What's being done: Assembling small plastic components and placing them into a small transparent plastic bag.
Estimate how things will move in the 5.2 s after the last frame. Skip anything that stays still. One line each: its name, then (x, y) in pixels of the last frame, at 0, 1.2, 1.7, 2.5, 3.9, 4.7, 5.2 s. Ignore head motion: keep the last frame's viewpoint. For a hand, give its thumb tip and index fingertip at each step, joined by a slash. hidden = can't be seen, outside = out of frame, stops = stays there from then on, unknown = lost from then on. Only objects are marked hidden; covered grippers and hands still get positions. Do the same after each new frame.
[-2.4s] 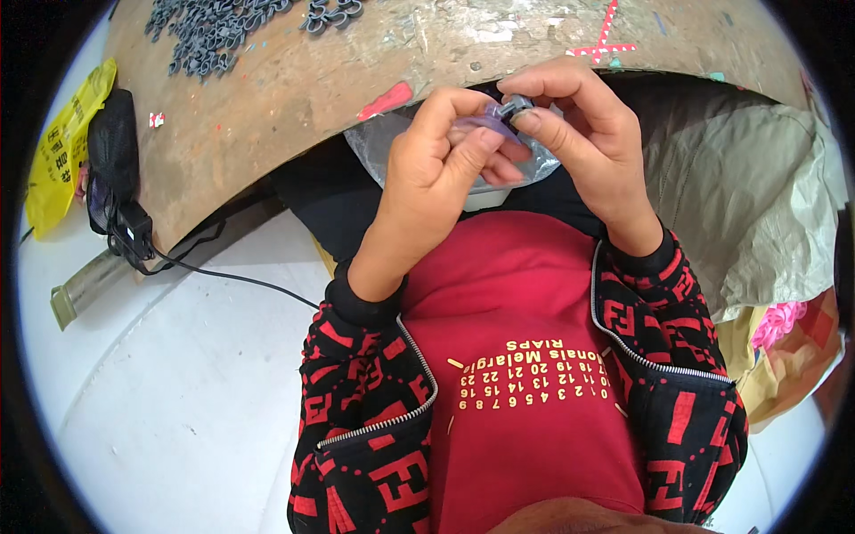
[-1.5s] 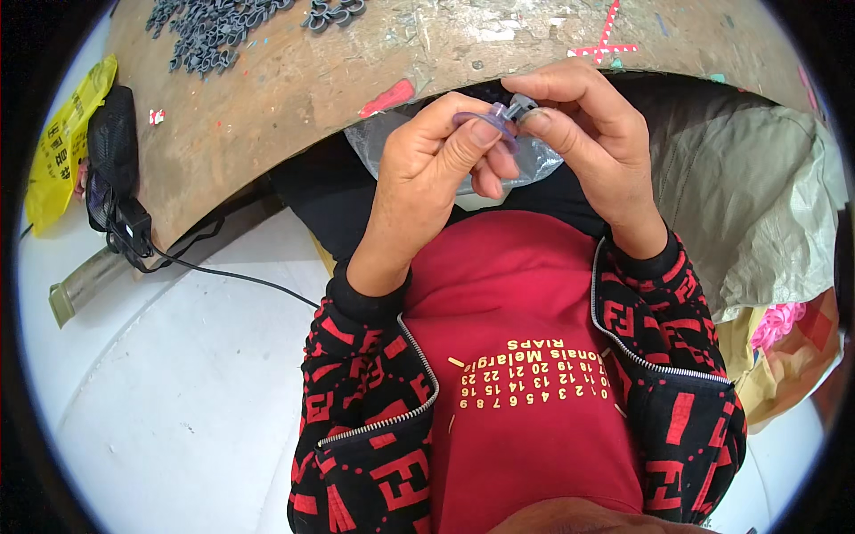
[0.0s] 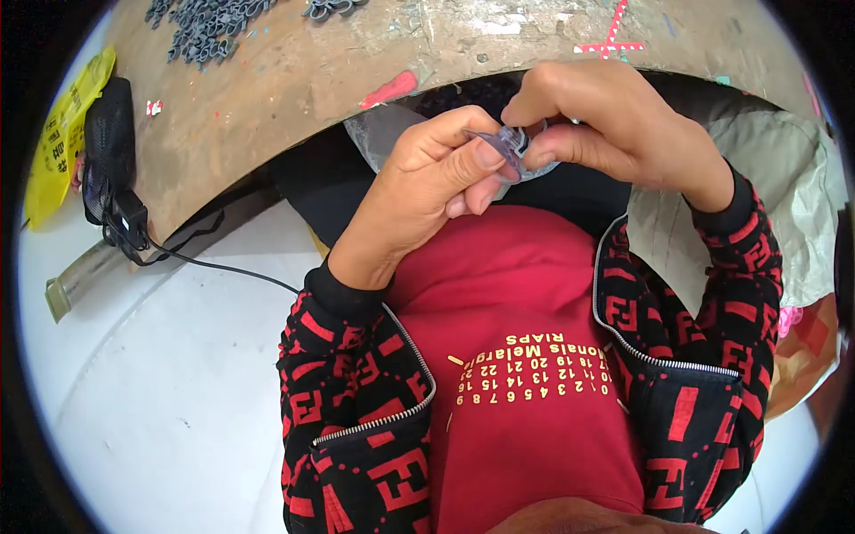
translucent purple suction cup: (497, 146) (486, 135) (493, 135) (465, 63) (480, 121) hidden hidden
gray plastic clip: (517, 138) (521, 120) (523, 124) (478, 50) (503, 110) hidden hidden
left hand: (494, 136)/(508, 162) (484, 133)/(488, 154) (480, 145)/(482, 128) (448, 56)/(453, 37) (481, 128)/(478, 94) (366, 59)/(363, 34) (372, 80)/(372, 49)
right hand: (536, 163)/(525, 118) (518, 149)/(510, 119) (521, 145)/(510, 111) (480, 42)/(477, 24) (556, 24)/(547, 5) unknown

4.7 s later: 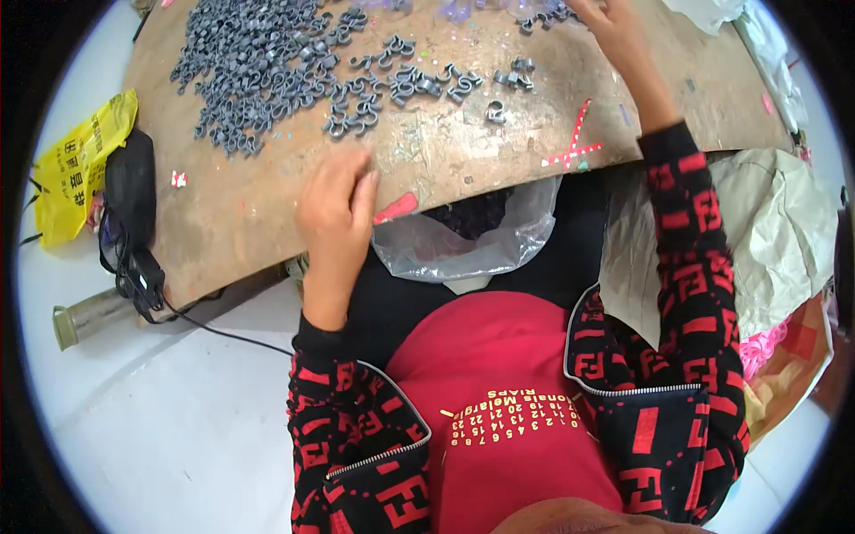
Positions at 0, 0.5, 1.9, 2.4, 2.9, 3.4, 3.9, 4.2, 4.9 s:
pile of purple suction cups mixed with gray clips: (468, 7) outside (492, 31) (464, 33) (464, 33) (482, 35) (481, 30) (472, 30) (445, 54)
left hand: (370, 175)/(367, 154) (376, 195)/(376, 171) (371, 186)/(368, 164) (382, 204)/(372, 167) (377, 187)/(368, 163) (366, 178)/(362, 159) (363, 181)/(359, 160) (366, 187)/(359, 161) (367, 174)/(362, 153)
right hand: outside outside outside outside outside outside outside outside (408, 31)/(400, 25)

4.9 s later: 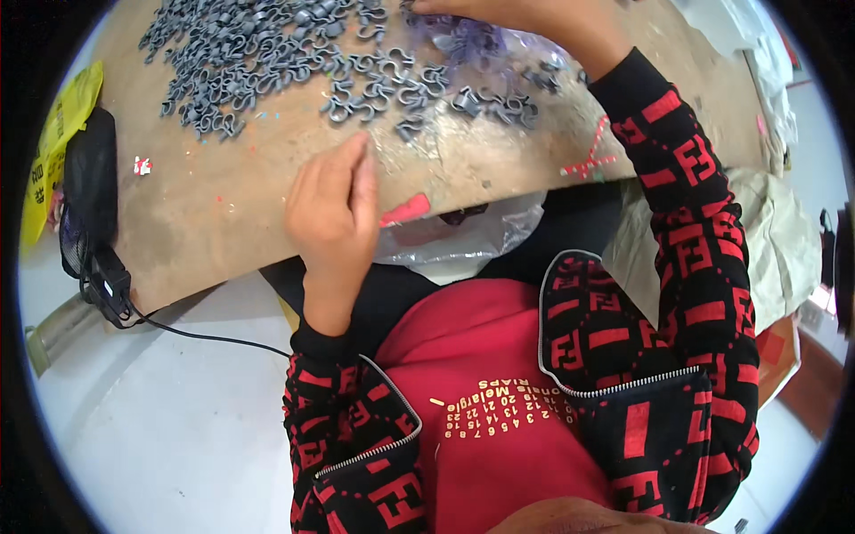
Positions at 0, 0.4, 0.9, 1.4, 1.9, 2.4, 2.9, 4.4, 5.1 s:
pile of purple suction cups mixed with gray clips: (481, 40) (500, 64) (500, 64) (500, 64) (500, 64) (500, 64) hidden hidden hidden
gray plastic clip: hidden (523, 64) (506, 62) (450, 148) (534, 111) (535, 157) (518, 168) (514, 181) (529, 188)
translucent purple suction cup: hidden hidden hidden hidden hidden (464, 166) (491, 192) (505, 204) (496, 202)
left hand: (366, 164)/(363, 140) (365, 151)/(357, 124) (386, 131)/(390, 107) (448, 167)/(436, 144) (477, 53)/(483, 46) (456, 160)/(446, 152) (482, 199)/(475, 182) (510, 206)/(508, 181) (495, 203)/(502, 182)
right hand: (427, 4)/outside (591, 26)/(583, 9) (527, 70)/(524, 49) (494, 160)/(475, 124) (545, 127)/(538, 102) (560, 160)/(545, 127) (538, 185)/(532, 146) (537, 171)/(533, 175) (542, 199)/(533, 173)

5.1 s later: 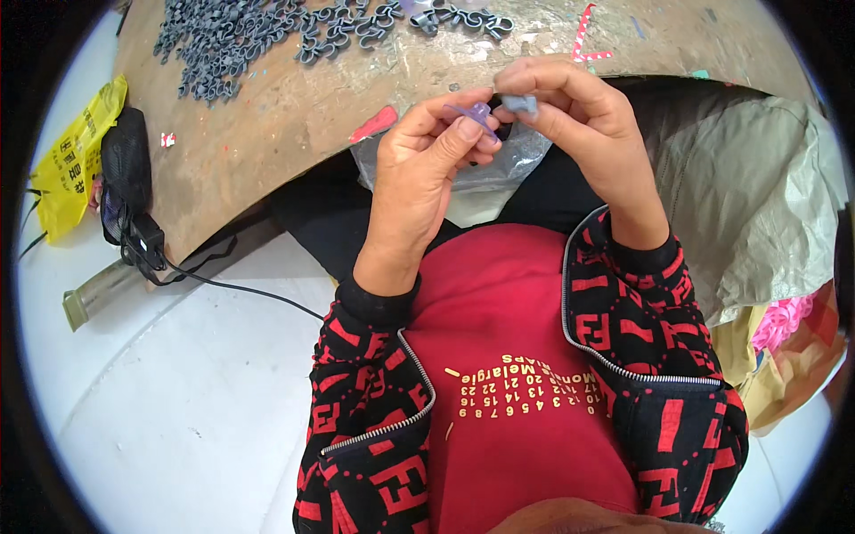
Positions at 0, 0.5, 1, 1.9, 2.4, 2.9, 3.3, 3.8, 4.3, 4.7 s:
gray plastic clip: (518, 104) (505, 137) (504, 112) (510, 126) (520, 125) (523, 121) (522, 128) (516, 135) (477, 150) (484, 151)
translucent purple suction cup: (476, 119) (483, 135) (475, 122) (486, 141) (489, 140) (491, 134) (494, 138) (493, 146) (458, 158) (466, 169)
left hand: (471, 118)/(483, 99) (480, 132)/(481, 106) (466, 116)/(486, 108) (485, 142)/(490, 133) (481, 139)/(491, 132) (484, 140)/(489, 125) (489, 144)/(495, 134) (492, 150)/(483, 139) (455, 154)/(464, 166) (451, 171)/(452, 157)
right hand: (529, 110)/(512, 82) (526, 127)/(505, 110) (529, 103)/(505, 86) (527, 130)/(512, 111) (532, 131)/(518, 113) (535, 124)/(523, 106) (533, 133)/(521, 114) (521, 138)/(515, 118) (489, 164)/(476, 140) (487, 173)/(480, 149)

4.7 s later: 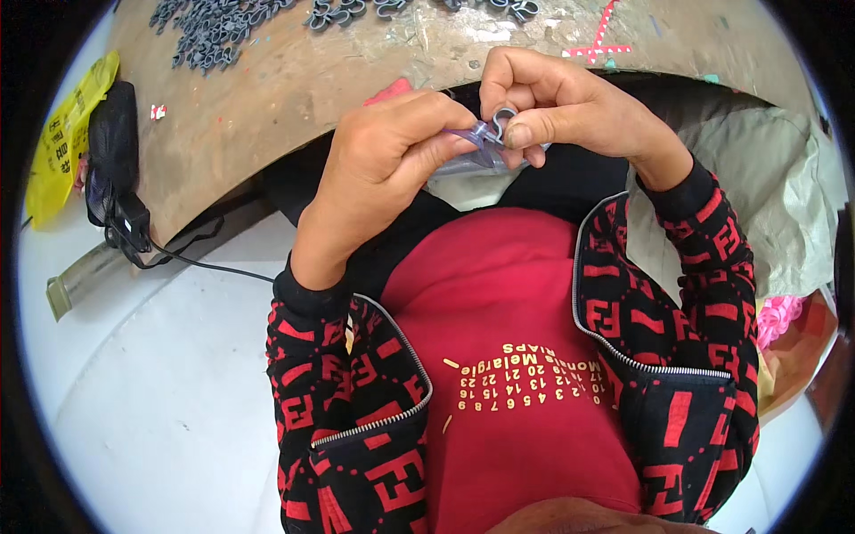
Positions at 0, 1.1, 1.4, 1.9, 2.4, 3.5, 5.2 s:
gray plastic clip: (502, 121) (493, 131) (485, 132) (466, 126) hidden hidden hidden
translucent purple suction cup: (481, 140) (481, 150) (479, 155) (461, 139) hidden hidden hidden
gray plastic clip: hidden hidden hidden (522, 7) (527, 4) (488, 58) (514, 73)
left hand: (465, 141)/(467, 126) (472, 152)/(470, 142) (473, 159)/(476, 153) (448, 145)/(450, 130) outside (460, 61)/(451, 49) (457, 78)/(471, 67)
right hand: (506, 143)/(496, 120) (498, 138)/(486, 118) (491, 156)/(487, 122) (556, 35)/(549, 17) (545, 10)/(550, 3) (503, 71)/(475, 37) (522, 87)/(513, 61)

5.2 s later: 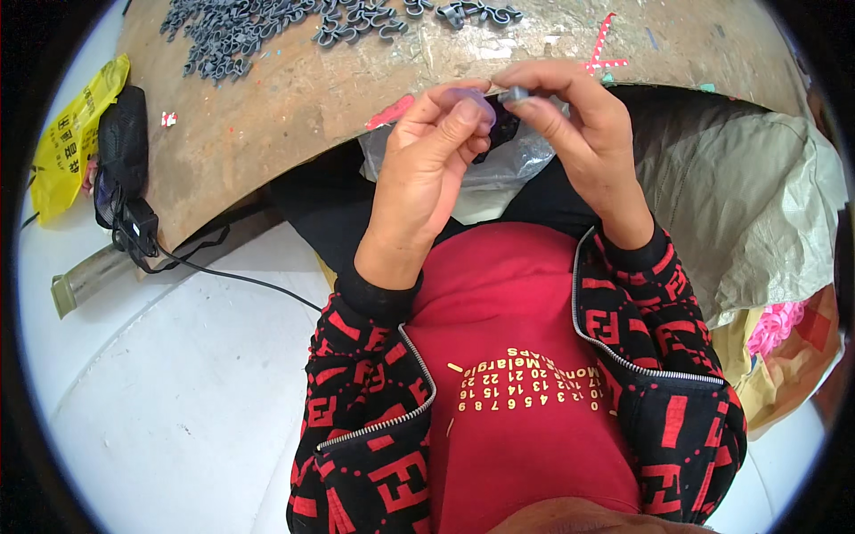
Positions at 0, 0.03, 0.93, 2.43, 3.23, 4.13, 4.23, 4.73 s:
gray plastic clip: (514, 96) (509, 103) (514, 112) (500, 146) (494, 135) (501, 181) (498, 188) hidden
translucent purple suction cup: (472, 107) (474, 110) (483, 124) (474, 145) (474, 139) (481, 199) (477, 209) hidden
left hand: (461, 101)/(474, 90) (466, 103)/(475, 89) (472, 118)/(483, 117) (477, 137)/(487, 166) (472, 140)/(473, 127) (478, 198)/(480, 199) (473, 204)/(476, 205) (464, 169)/(467, 145)
right hand: (521, 109)/(513, 84) (520, 112)/(512, 87) (527, 125)/(518, 98) (522, 156)/(510, 134) (506, 133)/(491, 121) (513, 211)/(510, 165) (507, 213)/(503, 172) (531, 12)/outside

